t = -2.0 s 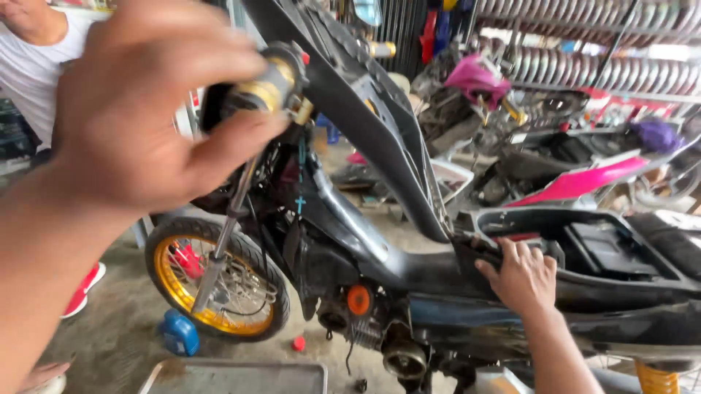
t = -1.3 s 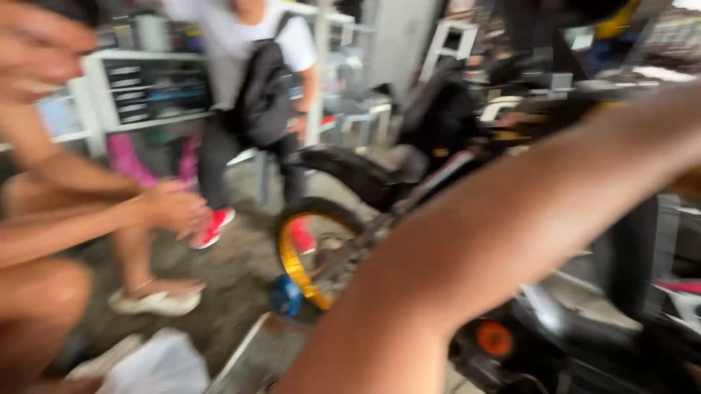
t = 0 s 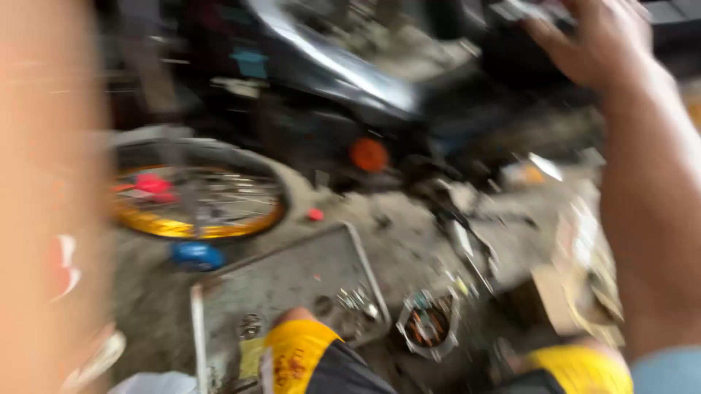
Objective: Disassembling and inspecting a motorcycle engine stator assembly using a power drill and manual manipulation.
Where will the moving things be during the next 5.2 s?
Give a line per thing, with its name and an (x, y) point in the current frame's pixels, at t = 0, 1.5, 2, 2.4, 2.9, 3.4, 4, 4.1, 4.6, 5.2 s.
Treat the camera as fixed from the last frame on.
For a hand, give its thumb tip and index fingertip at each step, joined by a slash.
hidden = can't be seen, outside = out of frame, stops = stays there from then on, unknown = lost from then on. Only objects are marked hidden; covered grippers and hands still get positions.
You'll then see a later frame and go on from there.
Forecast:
yellow cordless impact drill: hidden (502, 313) (502, 313) (502, 313) (478, 362) (477, 341) (456, 292) (453, 287) (442, 284) (437, 285)
left hand: (367, 194)/(365, 179) (402, 300)/(397, 289) (396, 304)/(394, 294) (406, 310)/(404, 298) (403, 375)/(415, 362) (452, 379)/(448, 374) (469, 320)/(465, 316) (466, 314)/(461, 310) (431, 323)/(417, 295) (439, 323)/(424, 306)
right hand: (424, 139)/(426, 121) (423, 306)/(434, 304) (427, 299)/(429, 308) (434, 314)/(437, 314) outside (482, 380)/(470, 376) (472, 336)/(477, 331) (470, 331)/(476, 326) (468, 323)/(482, 314) (457, 315)/(472, 308)

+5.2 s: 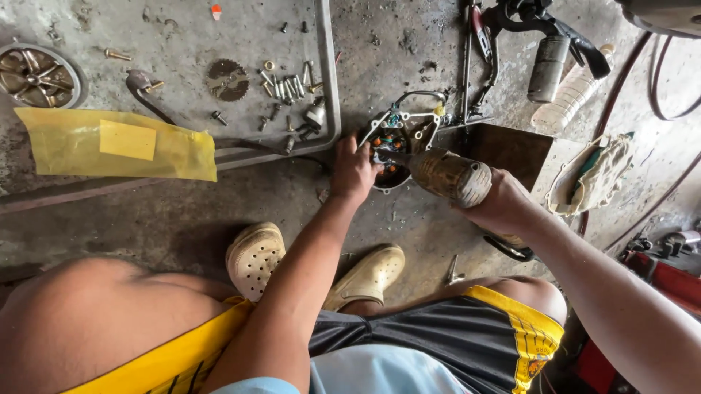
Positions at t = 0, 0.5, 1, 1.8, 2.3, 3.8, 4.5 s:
yellow cordless impact drill: (460, 184) (459, 186) (466, 190) (385, 266) (373, 270) stops
left hand: (381, 167)/(367, 143) (380, 168)/(367, 143) (390, 159)/(394, 153) (377, 181)/(379, 154) (386, 177)/(396, 130) (385, 174)/(399, 131) (306, 201)/(322, 181)
right hand: (444, 202)/(461, 188) (445, 202)/(458, 192) (450, 211)/(456, 192) (387, 264)/(389, 264) (385, 174)/(405, 152) (392, 173)/(407, 151) (389, 247)/(389, 248)

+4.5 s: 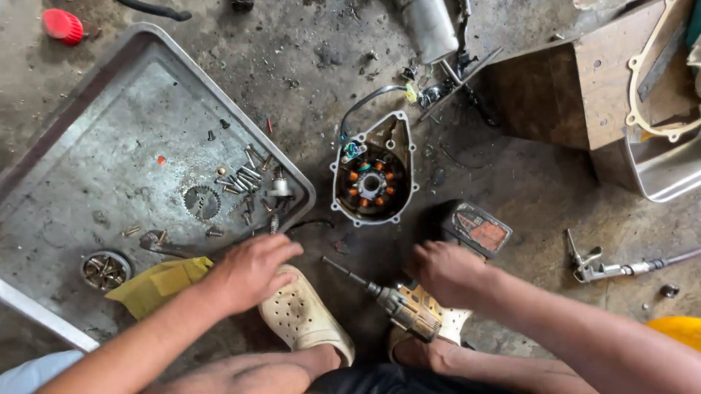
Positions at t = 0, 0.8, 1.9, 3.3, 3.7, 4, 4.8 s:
yellow cordless impact drill: (422, 301) (486, 275) (385, 230) (440, 305) (405, 292) (387, 295) (387, 295)
left hand: (292, 281)/(301, 253) (416, 230)/(415, 217) (339, 204)/(338, 169) (365, 192)/(359, 187) (328, 256)/(321, 253) (329, 259)/(319, 247) (352, 205)/(339, 166)
right hand: (421, 281)/(425, 280) (445, 305)/(461, 250) (390, 256)/(398, 225) (432, 306)/(427, 284) (418, 273)/(414, 265) (376, 187)/(391, 183) (375, 191)/(390, 187)

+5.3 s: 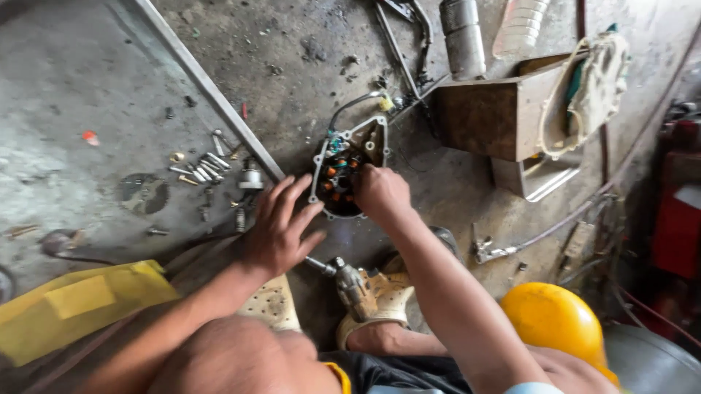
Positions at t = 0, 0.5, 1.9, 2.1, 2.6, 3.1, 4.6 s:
stator with copper coils: (343, 181) (343, 181) (343, 181) (343, 181) (343, 181) (343, 181) (370, 167)
small steel bolt: hidden hidden (381, 193) (394, 188) hidden hidden (327, 243)
left hand: (325, 232)/(321, 203) (312, 283)/(309, 271) (314, 278)/(307, 267) (314, 278)/(309, 267) (312, 276)/(308, 265) (315, 278)/(312, 266) (333, 215)/(327, 187)
right hand: (354, 184)/(366, 182) (356, 182)/(369, 182) (385, 190)/(378, 180) (401, 186)/(391, 177) (347, 181)/(356, 181) (342, 257)/(345, 249) (380, 175)/(368, 157)

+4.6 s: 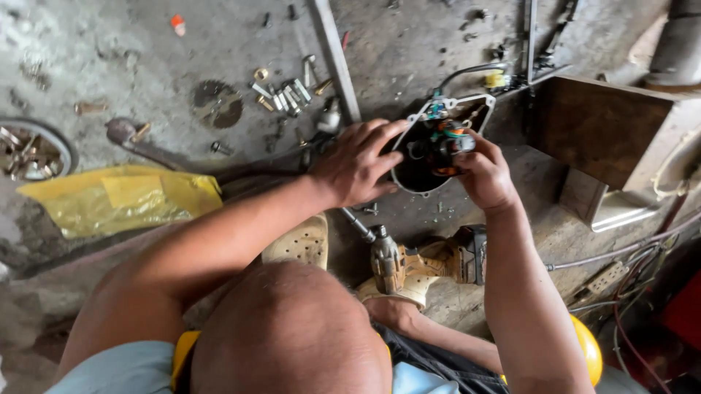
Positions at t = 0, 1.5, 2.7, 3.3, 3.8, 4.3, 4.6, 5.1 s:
stator with copper coils: (447, 147) (425, 149) (419, 144) (425, 158) (420, 155) stops
left hand: (395, 187)/(400, 156) (389, 193)/(404, 154) (411, 176)/(409, 135) (384, 169)/(408, 133) (398, 169)/(415, 128) stops
right hand: (457, 158)/(449, 135) (412, 177)/(445, 117) (404, 173)/(421, 133) (446, 176)/(468, 138) (418, 182)/(445, 121) (418, 180)/(442, 130) (418, 179)/(444, 126) (413, 178)/(443, 122)

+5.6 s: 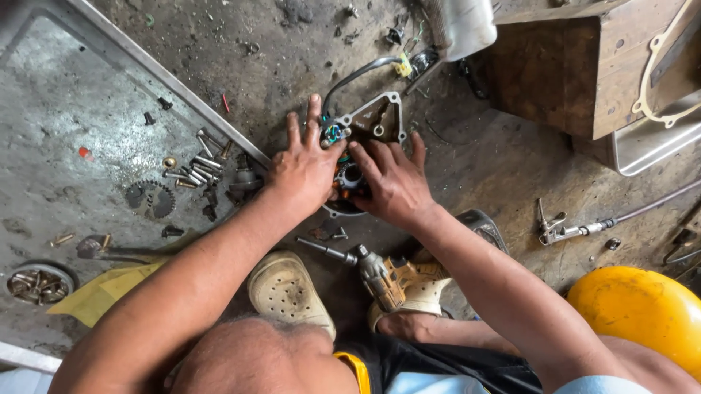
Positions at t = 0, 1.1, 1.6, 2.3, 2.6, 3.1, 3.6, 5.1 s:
left hand: (329, 193)/(337, 146) (306, 171)/(342, 136) (324, 160)/(341, 140) (320, 160)/(331, 138) (327, 193)/(335, 141) (333, 196)/(328, 148) (336, 195)/(330, 150) (315, 221)/(313, 183)
right hand: (357, 199)/(353, 141) (353, 194)/(358, 142) (346, 195)/(350, 142) (354, 197)/(357, 141) (358, 196)/(358, 143) (369, 186)/(355, 142) (356, 190)/(355, 138) (360, 203)/(371, 146)

